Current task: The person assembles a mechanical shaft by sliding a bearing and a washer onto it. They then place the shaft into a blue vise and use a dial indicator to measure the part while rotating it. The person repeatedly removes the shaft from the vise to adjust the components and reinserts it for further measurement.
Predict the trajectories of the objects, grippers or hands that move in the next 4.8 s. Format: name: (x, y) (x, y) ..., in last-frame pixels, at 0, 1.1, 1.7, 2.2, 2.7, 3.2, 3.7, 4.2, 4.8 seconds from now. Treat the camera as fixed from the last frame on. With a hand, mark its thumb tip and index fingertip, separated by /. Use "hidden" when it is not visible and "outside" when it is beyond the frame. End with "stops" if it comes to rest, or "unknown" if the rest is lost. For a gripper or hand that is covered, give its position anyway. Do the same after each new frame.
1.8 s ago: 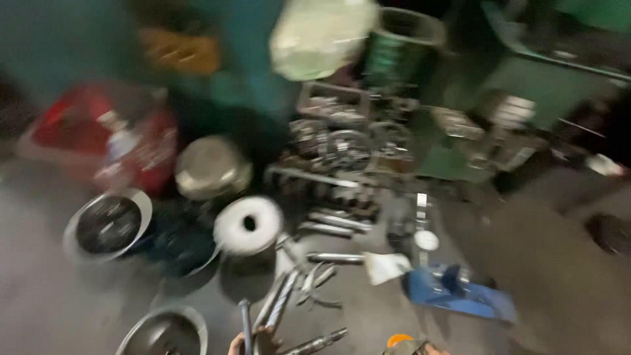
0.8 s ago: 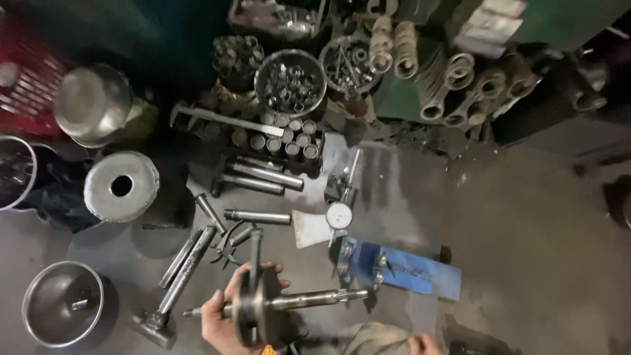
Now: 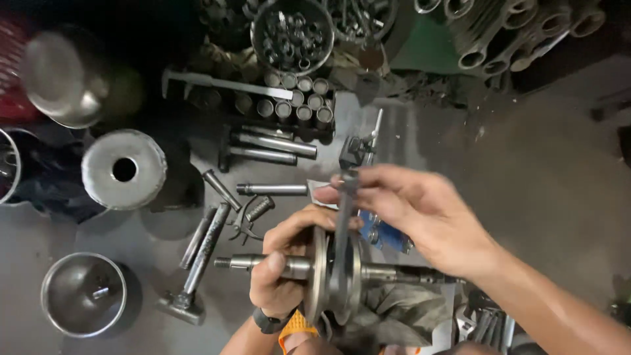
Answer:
steel crankshaft with connecting rod: (335, 271) (258, 75) (271, 52) (317, 44) (323, 44) (313, 45) (311, 44) (294, 71) (326, 206)
small reddish-brown oil bottle: (371, 60) (377, 44) (367, 75) (366, 11) (368, 16) (367, 18) (369, 32) (363, 49) (347, 94)
left hand: (272, 259)/(331, 232) (236, 64)/(237, 41) (254, 36)/(255, 26) (315, 20)/(312, 8) (323, 18)/(322, 6) (309, 28)/(311, 15) (300, 30)/(302, 15) (288, 90)/(289, 58) (286, 259)/(290, 224)
right hand: (374, 199)/(341, 182) (370, 65)/(370, 50) (363, 91)/(371, 72) (397, 57)/(385, 8) (391, 58)/(382, 20) (394, 60)/(384, 18) (392, 71)/(388, 36) (348, 104)/(353, 69) (342, 198)/(342, 167)

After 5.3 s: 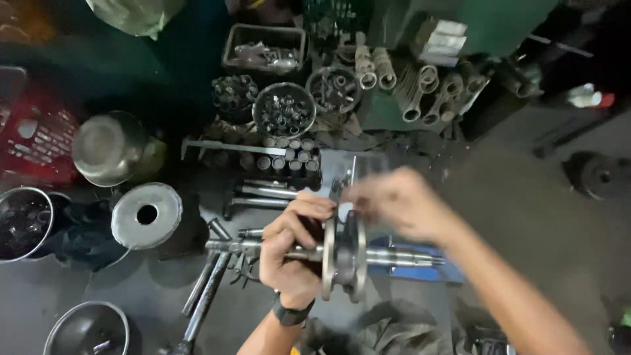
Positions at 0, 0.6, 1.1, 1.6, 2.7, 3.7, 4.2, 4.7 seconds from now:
steel crankshaft with connecting rod: (344, 256) (353, 255) (353, 257) (351, 255) (410, 251) (384, 269) stops
left hand: (283, 241)/(311, 246) (301, 240)/(316, 249) (305, 241)/(320, 251) (305, 239)/(319, 250) (368, 251)/(369, 242) (367, 276)/(359, 256) stops
right hand: (367, 201)/(349, 199) (408, 239)/(403, 234) (391, 217)/(372, 209) (386, 249)/(391, 241) (445, 272)/(444, 256) (422, 263)/(419, 282) (422, 272)/(420, 267) (422, 272)/(418, 270)

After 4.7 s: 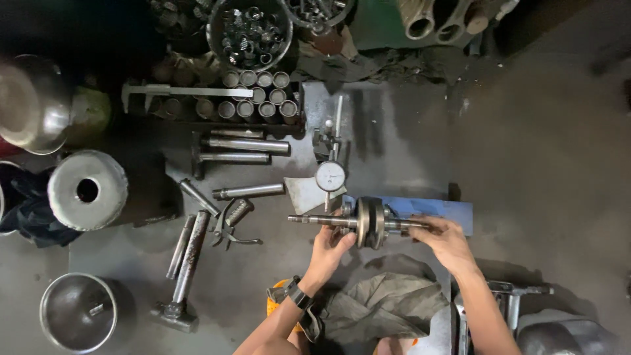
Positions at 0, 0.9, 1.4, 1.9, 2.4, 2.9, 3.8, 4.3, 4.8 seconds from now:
left hand: (353, 237)/(345, 211) (349, 232)/(344, 213) (348, 234)/(340, 211) (336, 226)/(339, 215) (337, 228)/(341, 218) (335, 227)/(337, 214) (337, 227)/(339, 215) (352, 244)/(346, 217) (354, 244)/(347, 217)
right hand: (413, 228)/(408, 224) (396, 224)/(390, 212) (419, 211)/(428, 222) (372, 223)/(372, 201) (366, 225)/(367, 198) (363, 226)/(364, 193) (365, 224)/(365, 196) (407, 220)/(403, 236) (413, 222)/(404, 222)

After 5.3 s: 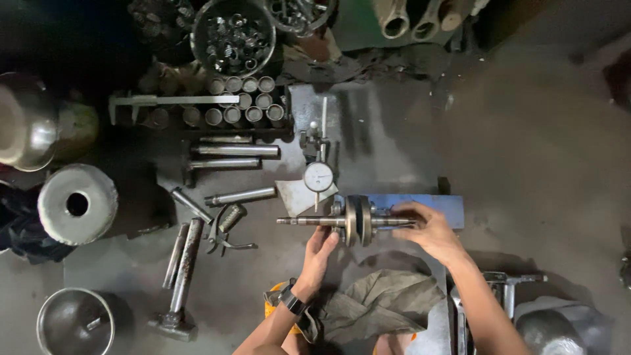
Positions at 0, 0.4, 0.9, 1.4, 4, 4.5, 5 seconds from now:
olive-grey rag: (380, 304) (380, 304) (380, 304) (380, 304) hidden (338, 299) (341, 305)
right hand: (395, 231)/(394, 213) (396, 227)/(394, 223) (399, 217)/(397, 229) (403, 212)/(396, 229) unknown

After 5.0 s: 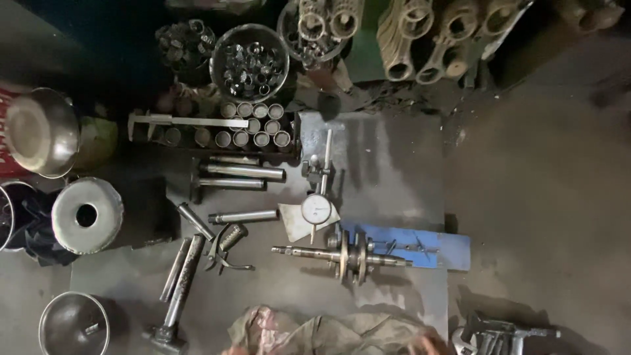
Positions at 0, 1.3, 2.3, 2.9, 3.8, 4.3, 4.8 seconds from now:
steel tube with grooved end: (243, 216) (243, 216) (243, 216) (243, 216) (216, 217) (215, 211) (215, 211)
right hand: (414, 337)/(419, 326) (389, 248)/(390, 240) (411, 244)/(401, 264) (397, 265)/(393, 253) (431, 246)/(415, 245) (422, 249)/(407, 250) (430, 250)/(412, 250)

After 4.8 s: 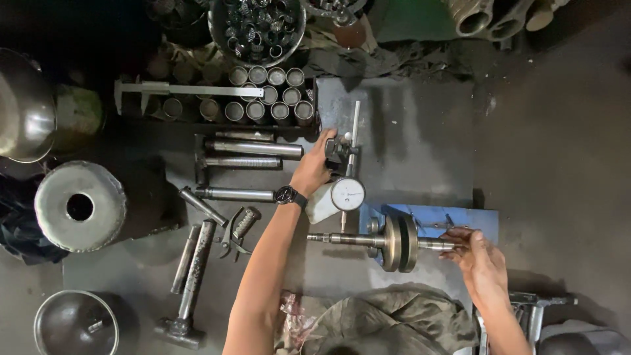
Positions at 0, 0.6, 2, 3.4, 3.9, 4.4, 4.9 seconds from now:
left hand: (328, 167)/(334, 129) (330, 165)/(325, 124) (335, 164)/(324, 127) (333, 165)/(323, 127) (332, 165)/(322, 127) (364, 267)/(354, 232) (377, 266)/(365, 233)
right hand: (479, 232)/(455, 233) (474, 230)/(450, 232) (455, 234)/(444, 245) (448, 244)/(442, 240) (448, 243)/(442, 242) (455, 234)/(442, 238) (445, 247)/(440, 244)

